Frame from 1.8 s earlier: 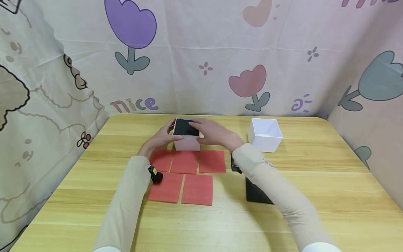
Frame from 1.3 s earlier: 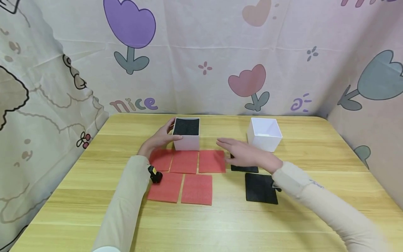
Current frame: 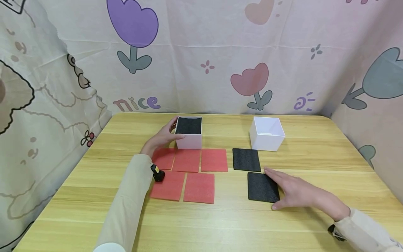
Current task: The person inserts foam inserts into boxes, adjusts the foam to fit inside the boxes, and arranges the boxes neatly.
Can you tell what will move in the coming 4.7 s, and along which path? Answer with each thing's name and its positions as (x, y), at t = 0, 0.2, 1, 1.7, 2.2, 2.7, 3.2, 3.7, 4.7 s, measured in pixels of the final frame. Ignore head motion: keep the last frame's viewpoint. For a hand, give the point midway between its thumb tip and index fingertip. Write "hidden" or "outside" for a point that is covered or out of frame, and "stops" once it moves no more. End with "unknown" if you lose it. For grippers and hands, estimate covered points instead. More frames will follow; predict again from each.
black foam square: (264, 188) (263, 187) (258, 180) (237, 163) (226, 141) (210, 133) (195, 126) (188, 126) (188, 126)
right hand: (264, 189) (264, 189) (260, 183) (239, 164) (228, 143) (210, 134) (195, 126) (188, 127) (187, 128)

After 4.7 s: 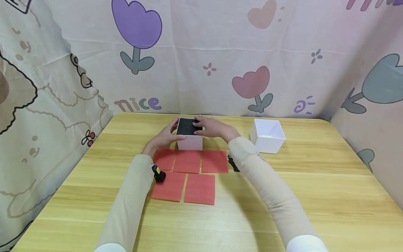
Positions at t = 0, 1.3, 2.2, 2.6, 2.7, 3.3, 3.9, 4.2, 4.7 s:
black foam square: (237, 167) (237, 167) (237, 167) (237, 167) (237, 167) (249, 160) (252, 165) (251, 166) (254, 168)
right hand: (189, 129) (178, 136) (181, 131) (203, 126) (210, 129) (238, 154) (245, 166) (247, 171) (248, 170)

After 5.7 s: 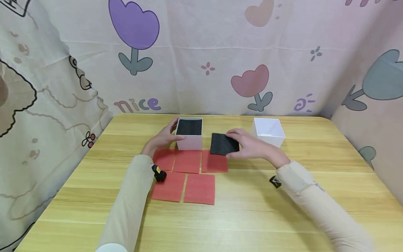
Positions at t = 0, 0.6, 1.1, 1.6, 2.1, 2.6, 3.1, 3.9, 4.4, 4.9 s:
black foam square: (225, 144) (203, 131) (193, 127) (189, 127) stops
right hand: (223, 146) (201, 131) (191, 128) (186, 127) (186, 126) (186, 127) (179, 133) stops

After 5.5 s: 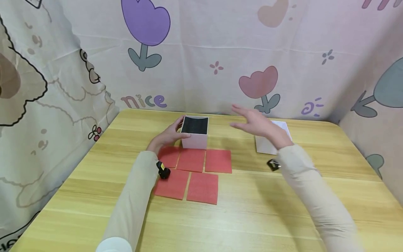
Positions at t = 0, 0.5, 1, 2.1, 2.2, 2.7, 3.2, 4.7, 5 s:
red foam square: (167, 157) (167, 157) (167, 157) (167, 157) (167, 157) (165, 157) (164, 157) (183, 136) (202, 131)
left hand: (183, 124) (183, 125) (183, 124) (169, 131) (165, 136) (156, 152) (154, 159) (170, 140) (189, 133)
right hand: (228, 116) (276, 119) (279, 128) stops

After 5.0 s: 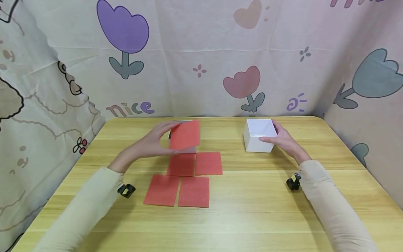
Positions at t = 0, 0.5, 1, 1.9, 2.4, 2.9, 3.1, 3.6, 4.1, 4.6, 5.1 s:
red foam square: (185, 135) (215, 123) (240, 123) (262, 127) stops
left hand: (174, 138) (205, 125) (232, 124) (255, 129) (256, 128) (272, 137) (274, 139) (266, 130) (263, 131) (272, 136) (254, 136)

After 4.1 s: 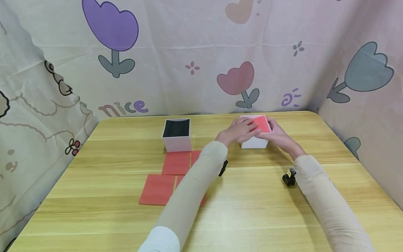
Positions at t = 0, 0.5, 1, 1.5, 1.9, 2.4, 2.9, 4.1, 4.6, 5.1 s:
red foam square: (157, 190) (157, 190) (157, 190) (157, 190) (157, 190) (157, 190) (154, 191) (158, 175) (172, 162) (192, 142)
left hand: (257, 128) (267, 133) (248, 133) (198, 144) (166, 168) (148, 190) (147, 193) (149, 177) (163, 163) (184, 143)

